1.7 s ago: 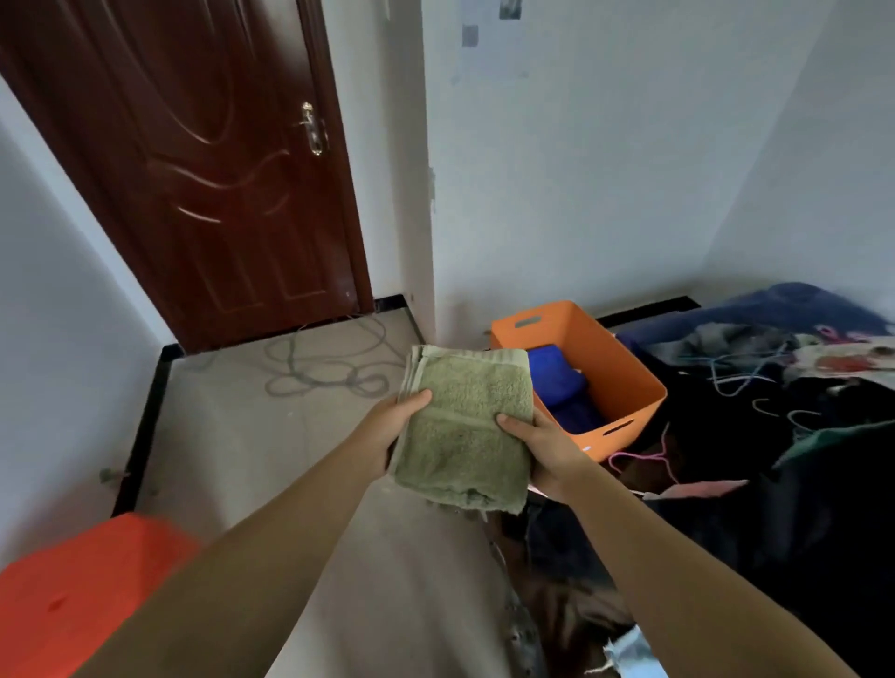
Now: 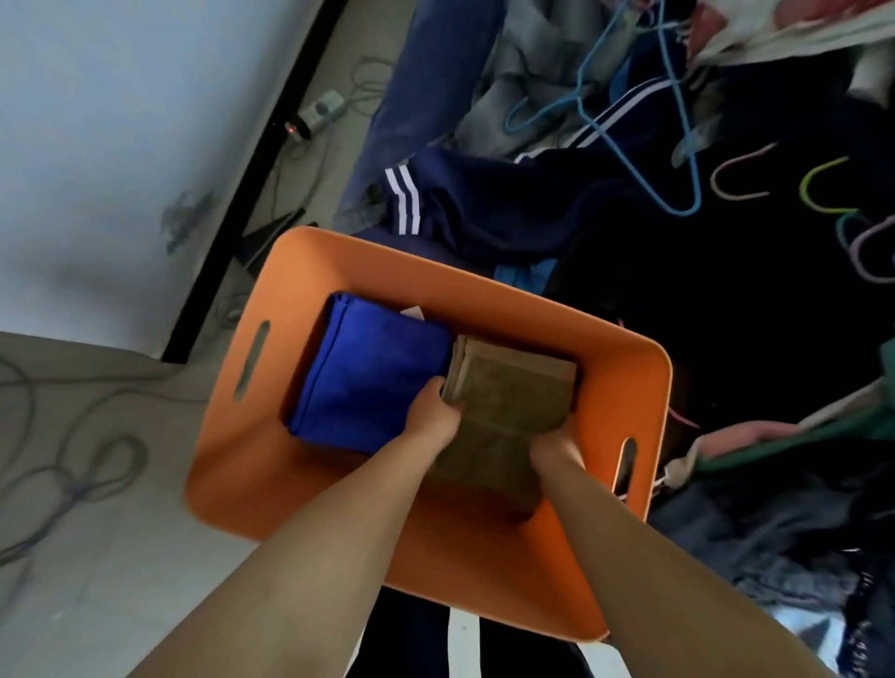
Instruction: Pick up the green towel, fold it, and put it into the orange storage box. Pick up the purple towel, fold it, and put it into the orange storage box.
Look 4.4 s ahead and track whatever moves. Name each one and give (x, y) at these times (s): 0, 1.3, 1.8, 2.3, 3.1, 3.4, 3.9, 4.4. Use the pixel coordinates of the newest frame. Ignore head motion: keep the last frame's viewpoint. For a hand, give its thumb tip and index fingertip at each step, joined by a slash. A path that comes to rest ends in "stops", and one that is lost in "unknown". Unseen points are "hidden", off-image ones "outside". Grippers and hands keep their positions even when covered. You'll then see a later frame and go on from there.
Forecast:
green towel: (503, 419) outside hidden hidden hidden hidden hidden hidden

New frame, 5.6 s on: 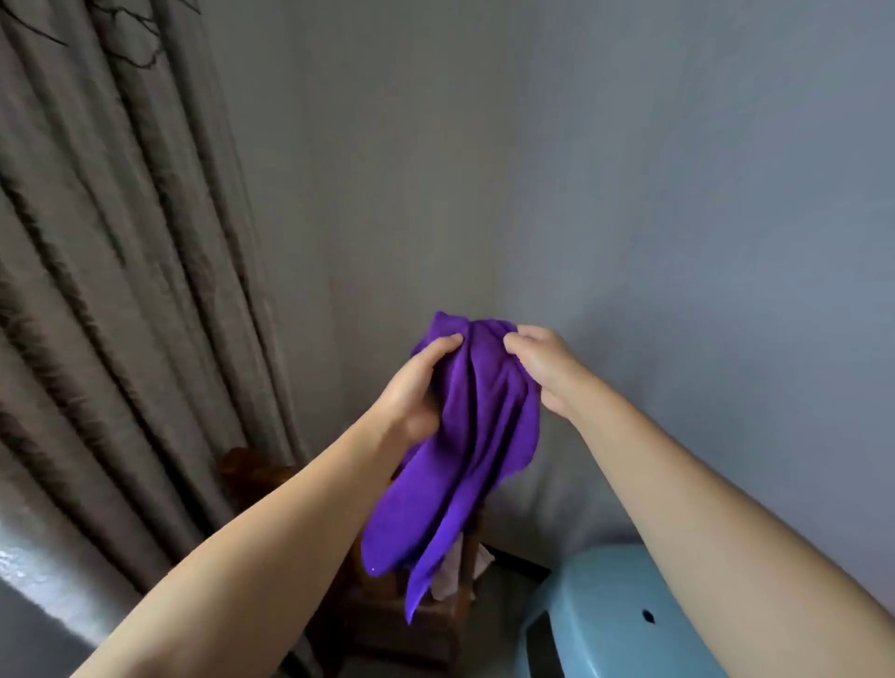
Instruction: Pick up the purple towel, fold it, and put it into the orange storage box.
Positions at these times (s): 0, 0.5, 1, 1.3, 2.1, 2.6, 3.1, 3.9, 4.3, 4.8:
purple towel: (461, 433) (771, 493) (818, 502) (798, 498) (751, 473) (736, 482) (760, 497) (783, 498) (771, 506) (734, 487)
left hand: (468, 341)/(494, 352) (769, 352)/(779, 379) (718, 381)/(716, 393) (695, 368)/(707, 368) (642, 348)/(647, 349) (618, 349)/(631, 362) (625, 398)/(625, 382) (645, 415)/(662, 404) (631, 395)/(630, 394) (614, 413)/(619, 411)
right hand: (503, 352)/(488, 349) (822, 376)/(781, 392) outside outside outside outside/(877, 444) outside outside outside outside

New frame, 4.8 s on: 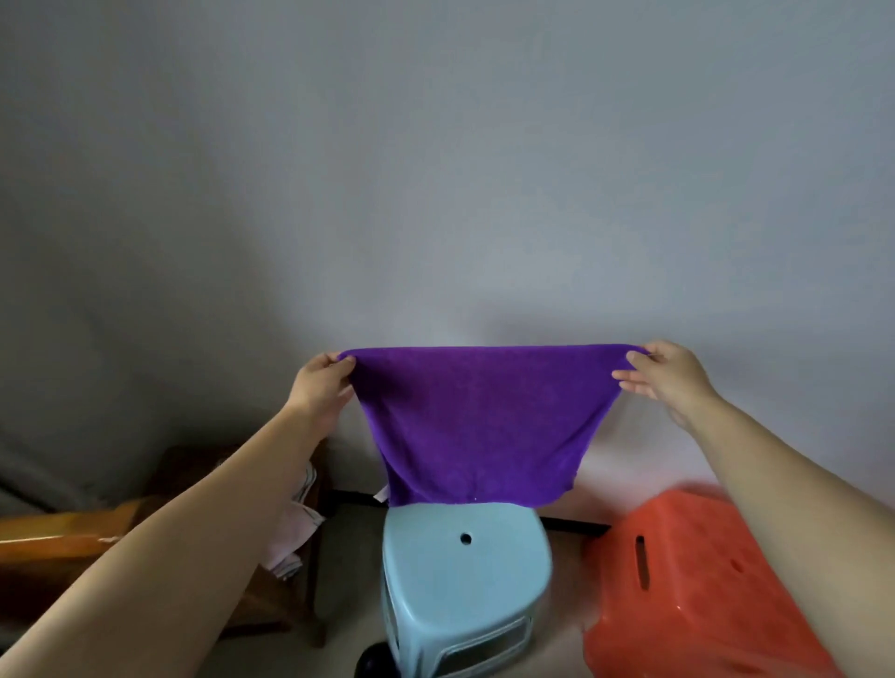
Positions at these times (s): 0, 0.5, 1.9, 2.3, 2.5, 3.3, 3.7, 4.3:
purple towel: (482, 419) (482, 383) (468, 543) (468, 543) (466, 540) (434, 525) (432, 523) (431, 534)
left hand: (352, 364)/(347, 363) (371, 365)/(367, 361) (384, 493)/(385, 493) (391, 535)/(381, 546) (391, 523)/(388, 536) (377, 500)/(396, 519) (382, 498)/(398, 520) (408, 515)/(399, 514)
right hand: (630, 355)/(633, 358) (603, 361)/(602, 359) (553, 510)/(556, 516) (544, 537)/(556, 559) (535, 540)/(537, 556) (455, 500)/(460, 498) (401, 519)/(399, 516) (450, 528)/(453, 535)

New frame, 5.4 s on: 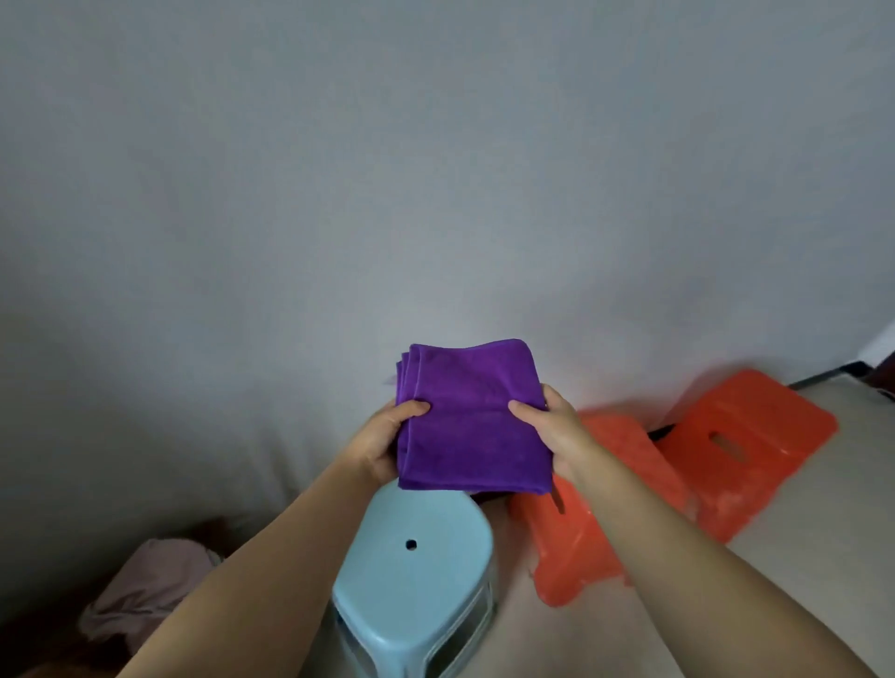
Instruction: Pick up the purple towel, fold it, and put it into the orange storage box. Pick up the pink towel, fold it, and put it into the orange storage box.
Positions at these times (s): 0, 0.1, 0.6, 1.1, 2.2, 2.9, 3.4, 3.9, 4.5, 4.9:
purple towel: (471, 417) (490, 418) (771, 504) outside outside outside outside outside outside outside
left hand: (436, 412)/(441, 399) (450, 410)/(457, 394) (722, 466)/(729, 452) outside outside outside outside outside outside outside
right hand: (507, 404)/(511, 390) (527, 409)/(532, 395) (832, 524)/(843, 497) outside outside outside outside outside outside outside

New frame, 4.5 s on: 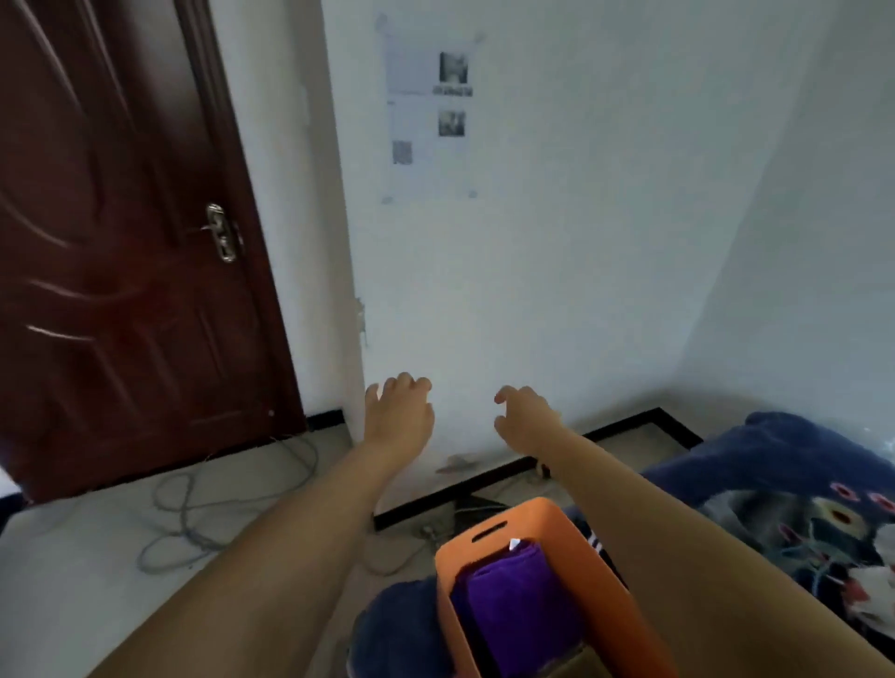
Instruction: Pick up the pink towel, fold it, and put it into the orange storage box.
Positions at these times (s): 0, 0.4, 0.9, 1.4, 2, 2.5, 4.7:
left hand: (425, 396)/(427, 381) (51, 483)/(55, 460) unknown
right hand: (500, 413)/(497, 395) (202, 441)/(186, 399) unknown

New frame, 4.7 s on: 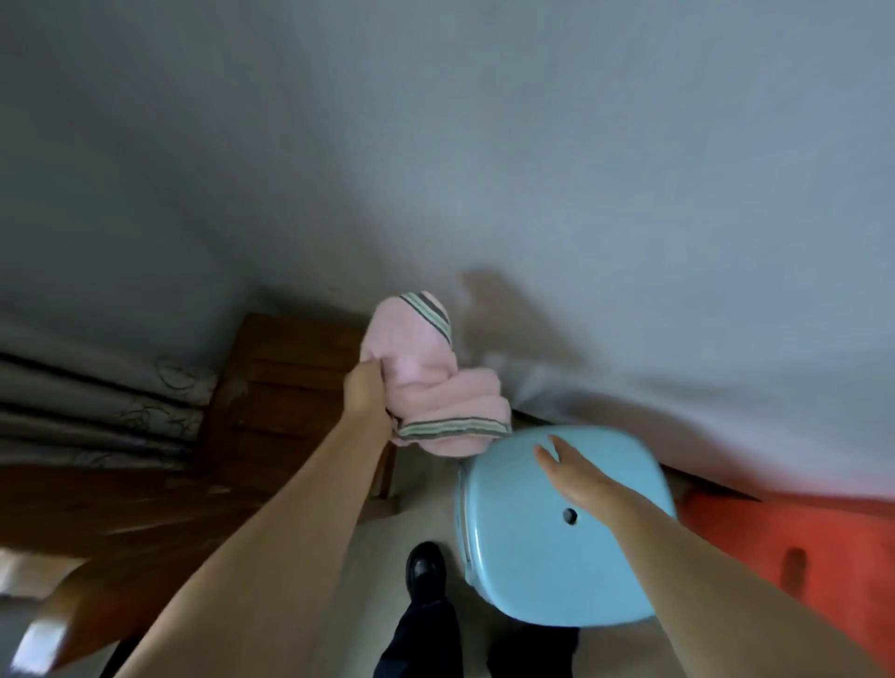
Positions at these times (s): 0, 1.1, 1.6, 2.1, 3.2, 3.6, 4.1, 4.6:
pink towel with striped edges: (431, 380) (637, 457) (670, 519) (652, 458) (659, 373) (674, 380) (634, 469) (615, 358)
left hand: (383, 359)/(403, 360) (615, 414)/(643, 449) (587, 409)/(629, 423) outside (445, 251)/(461, 285) (468, 187)/(473, 207) (494, 349)/(511, 359) (407, 202)/(395, 214)
right hand: (533, 444)/(548, 434) (790, 459)/(703, 430) outside (720, 506)/(625, 521) outside outside (856, 416)/(864, 433) outside

